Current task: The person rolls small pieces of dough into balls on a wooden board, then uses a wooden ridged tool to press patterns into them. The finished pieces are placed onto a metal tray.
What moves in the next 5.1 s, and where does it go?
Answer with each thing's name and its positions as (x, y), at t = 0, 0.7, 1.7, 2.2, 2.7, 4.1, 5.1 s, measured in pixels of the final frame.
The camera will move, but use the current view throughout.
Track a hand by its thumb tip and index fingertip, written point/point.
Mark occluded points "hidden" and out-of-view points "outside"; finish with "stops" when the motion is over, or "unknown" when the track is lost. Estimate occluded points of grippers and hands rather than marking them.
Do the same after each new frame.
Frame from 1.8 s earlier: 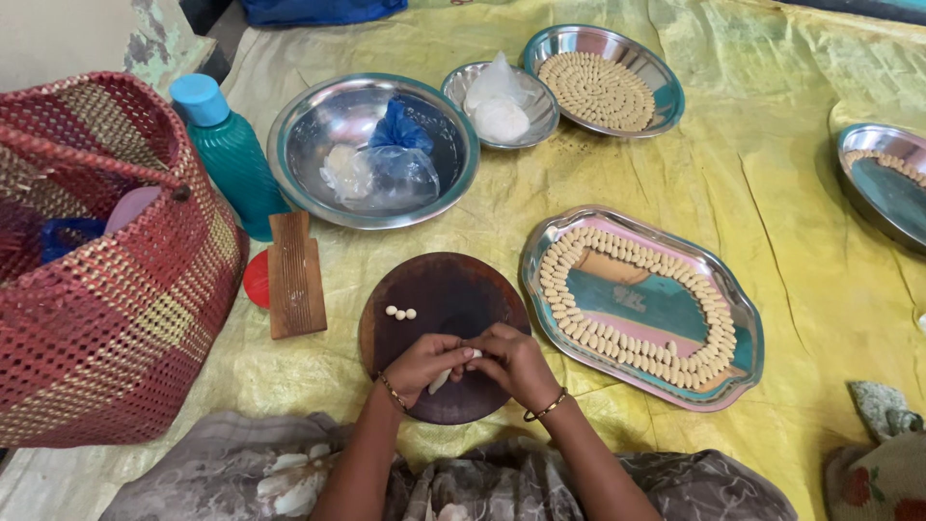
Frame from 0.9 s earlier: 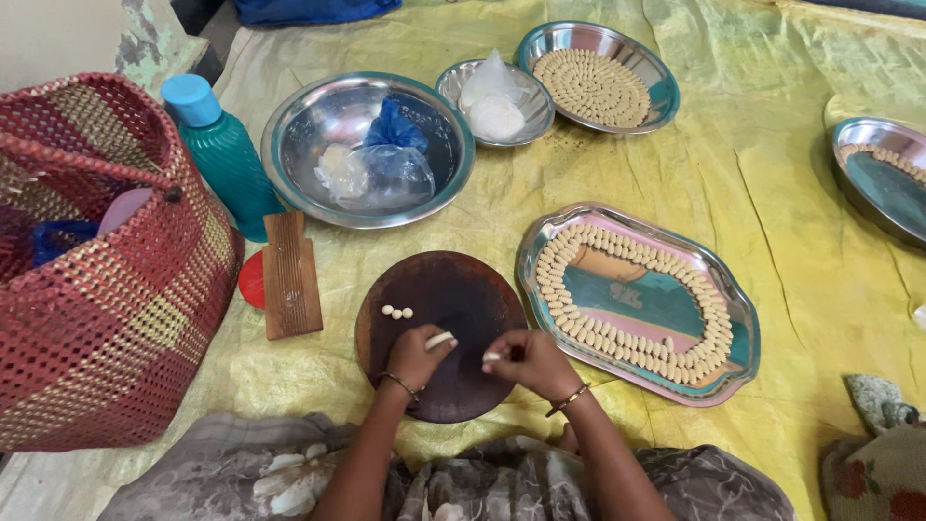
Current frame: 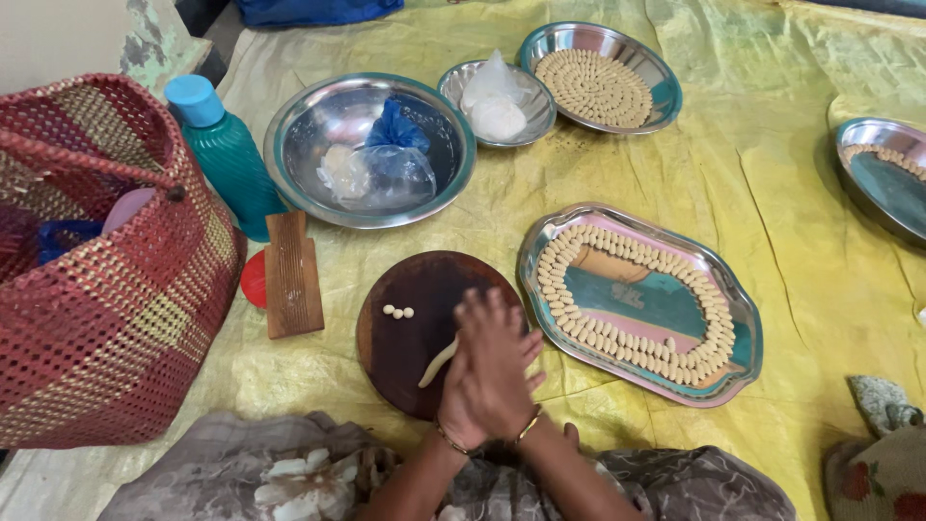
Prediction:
small dough ball: (388, 308) (388, 308) (388, 308) (388, 308) (388, 308) (388, 308) (513, 383)
small dough ball: hidden hidden (549, 399) hidden hidden (579, 420) (574, 417)
left hand: (453, 330)/(506, 321) (495, 364)/(549, 348) (548, 390)/(558, 394) (554, 401)/(559, 400) (547, 399)/(549, 400) (578, 405)/(576, 402) (592, 416)/(593, 414)
right hand: (446, 345)/(456, 306) (465, 455)/(464, 385) (568, 377)/(567, 365) (560, 410)/(556, 398) (562, 408)/(566, 406) (599, 414)/(598, 411) (584, 419)/(585, 418)

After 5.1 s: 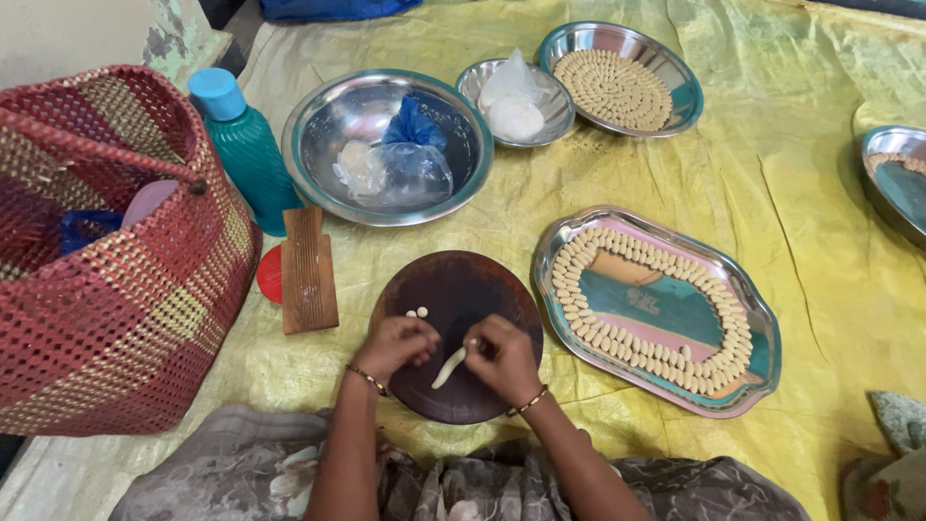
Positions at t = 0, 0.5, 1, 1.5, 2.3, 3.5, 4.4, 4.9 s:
small dough ball: (299, 262) (392, 314) stops
small dough ball: (411, 314) (411, 314) (399, 310) hidden hidden (392, 302) hidden hidden
small dough ball: (422, 311) (422, 311) (422, 311) (422, 311) (422, 311) (422, 311) (422, 311) (460, 326)
left hand: (463, 317)/(468, 316) (413, 289)/(393, 287) (408, 286)/(404, 273) (462, 306)/(472, 300) (458, 320)/(467, 323) (418, 268)/(417, 258) (433, 290)/(441, 273) (486, 313)/(481, 303)
right hand: (464, 340)/(466, 337) (454, 320)/(472, 325) (467, 306)/(463, 299) (442, 330)/(435, 312) (439, 342)/(441, 332) (487, 309)/(488, 308) (498, 322)/(488, 315) (493, 337)/(493, 320)

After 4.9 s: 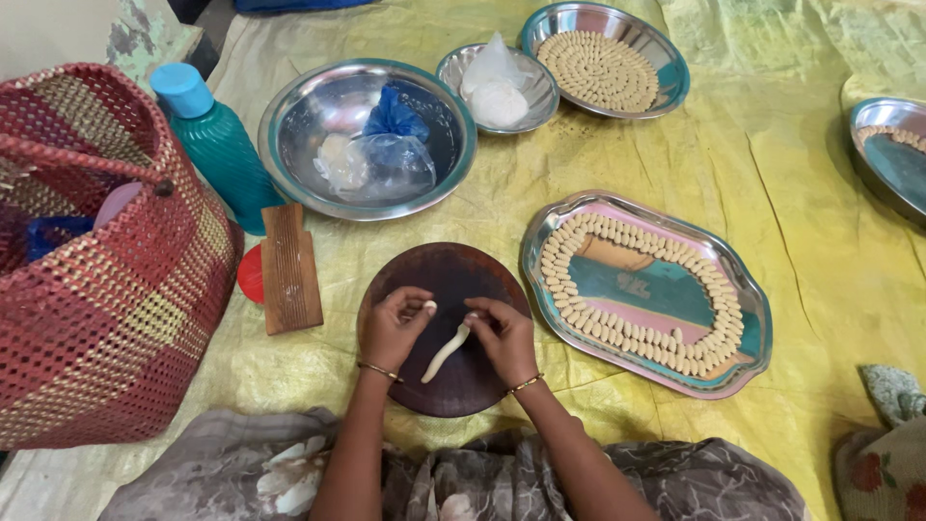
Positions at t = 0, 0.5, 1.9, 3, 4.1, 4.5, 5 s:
dough rope: (444, 353) (444, 353) (444, 353) (447, 339) (444, 398) (472, 356) (458, 336)
small dough ball: (430, 305) hidden (406, 298) (425, 303) stops
small dough ball: hidden hidden hidden hidden hidden (505, 359) (499, 337)
left hand: (451, 288)/(447, 277) (471, 326)/(475, 329) (420, 279)/(419, 264) (469, 319)/(469, 313) (517, 383)/(520, 391) (515, 356)/(513, 362) (486, 317)/(481, 288)
right hand: (465, 316)/(465, 298) (451, 342)/(451, 336) (475, 300)/(481, 301) (493, 314)/(486, 311) (484, 389)/(476, 378) (499, 360)/(501, 354) (503, 331)/(498, 312)

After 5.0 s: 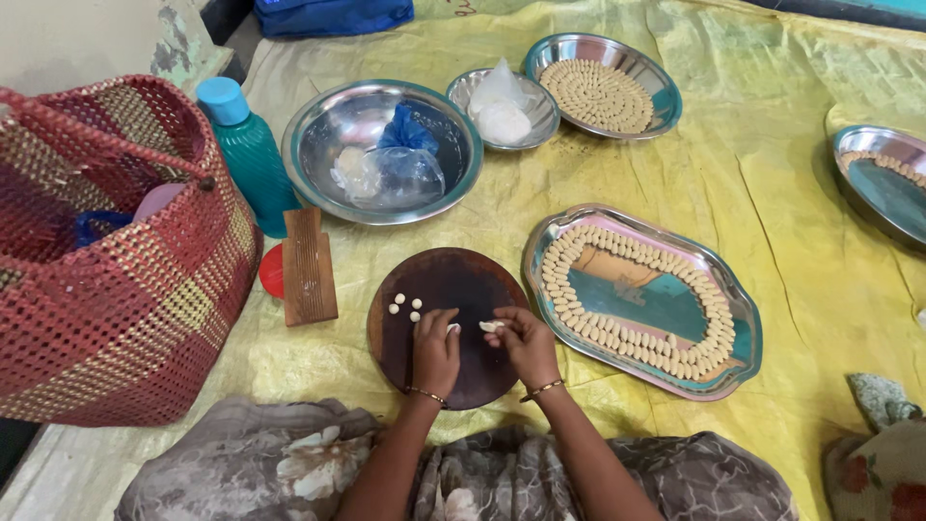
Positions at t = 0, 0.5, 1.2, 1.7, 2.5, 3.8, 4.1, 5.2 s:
dough rope: (451, 330) (457, 336) (464, 344) stops
small dough ball: (489, 326) (455, 367) hidden hidden (484, 405) outside hidden hidden
left hand: (475, 296)/(470, 270) (438, 292)/(492, 274) (502, 330)/(492, 303) (460, 342)/(505, 303) (507, 352)/(516, 347) outside (548, 506)/(560, 502) (472, 329)/(476, 322)
right hand: (493, 320)/(488, 303) (464, 336)/(469, 296) (393, 459)/(396, 376) (422, 441)/(423, 356) (541, 379)/(553, 375) (666, 488)/(662, 478) (576, 476)/(576, 452) (535, 416)/(541, 415)

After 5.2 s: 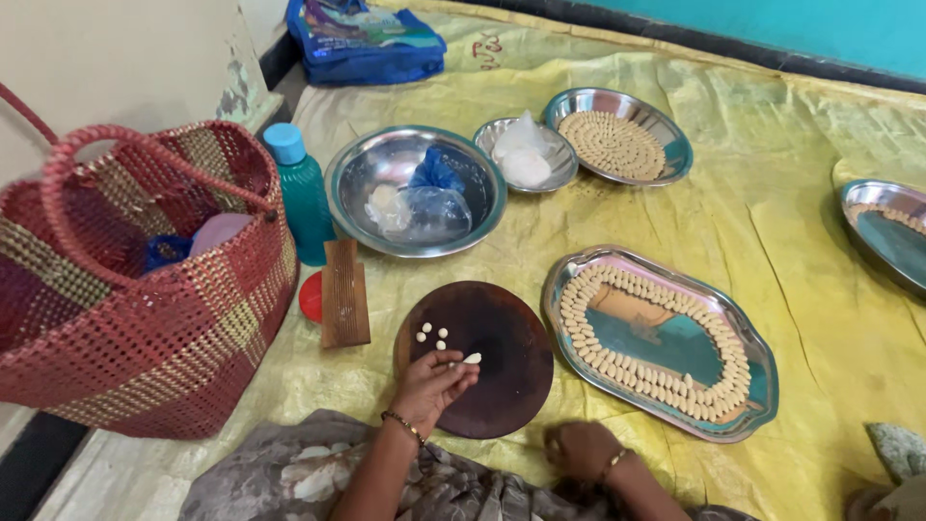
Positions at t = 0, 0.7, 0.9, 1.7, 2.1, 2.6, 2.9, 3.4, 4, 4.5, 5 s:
left hand: (477, 340)/(482, 334) (519, 355)/(521, 338) (509, 363)/(509, 356) (440, 351)/(487, 328) (431, 359)/(463, 320) (438, 356)/(488, 321) (462, 350)/(521, 326) (439, 352)/(509, 327) (518, 369)/(526, 369) (526, 407)/(528, 408) (467, 337)/(473, 332)
right hand: (545, 448)/(552, 447) (489, 459)/(491, 450) (493, 457)/(491, 447) (452, 381)/(457, 333) (438, 423)/(432, 365) (432, 446)/(422, 374) (414, 446)/(413, 377) (443, 417)/(439, 367) (528, 395)/(525, 379) (512, 425)/(515, 413) (525, 371)/(528, 363)

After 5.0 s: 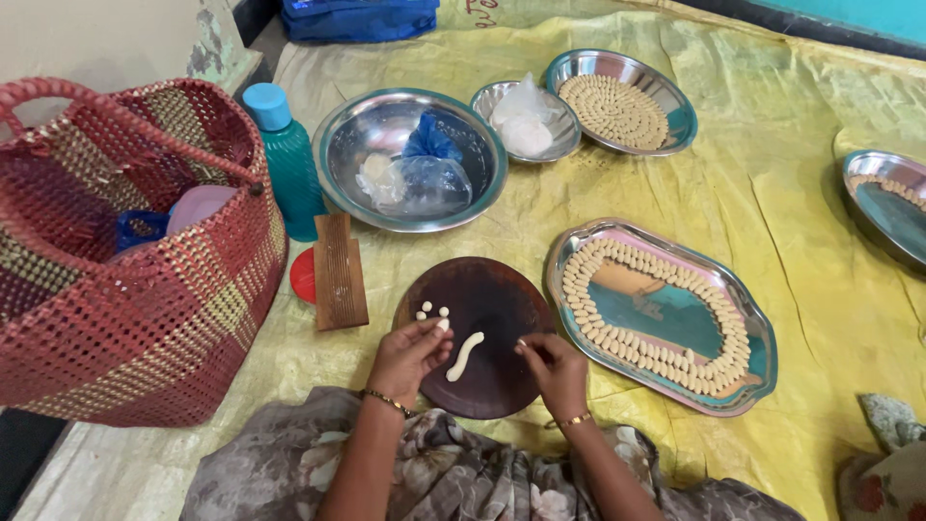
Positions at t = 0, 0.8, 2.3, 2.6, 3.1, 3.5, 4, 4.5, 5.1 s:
dough rope: (464, 356) (453, 350) (459, 390) (466, 382) (476, 369) stops
small dough piece: hidden hidden (500, 371) (514, 361) (501, 355) (461, 371) hidden hidden hidden
left hand: (455, 308)/(463, 302) (421, 314)/(411, 290) (524, 358)/(524, 369) (506, 336)/(504, 345) (495, 301)/(491, 288) (461, 293)/(484, 272) (426, 307)/(492, 281) (428, 319)/(500, 290) (441, 325)/(517, 302)
right hand: (520, 344)/(523, 336) (474, 334)/(478, 327) (498, 379)/(495, 369) (504, 365)/(505, 355) (493, 354)/(491, 349) (473, 369)/(469, 357) (441, 394)/(447, 332) (451, 420)/(458, 352) (461, 384)/(470, 322)

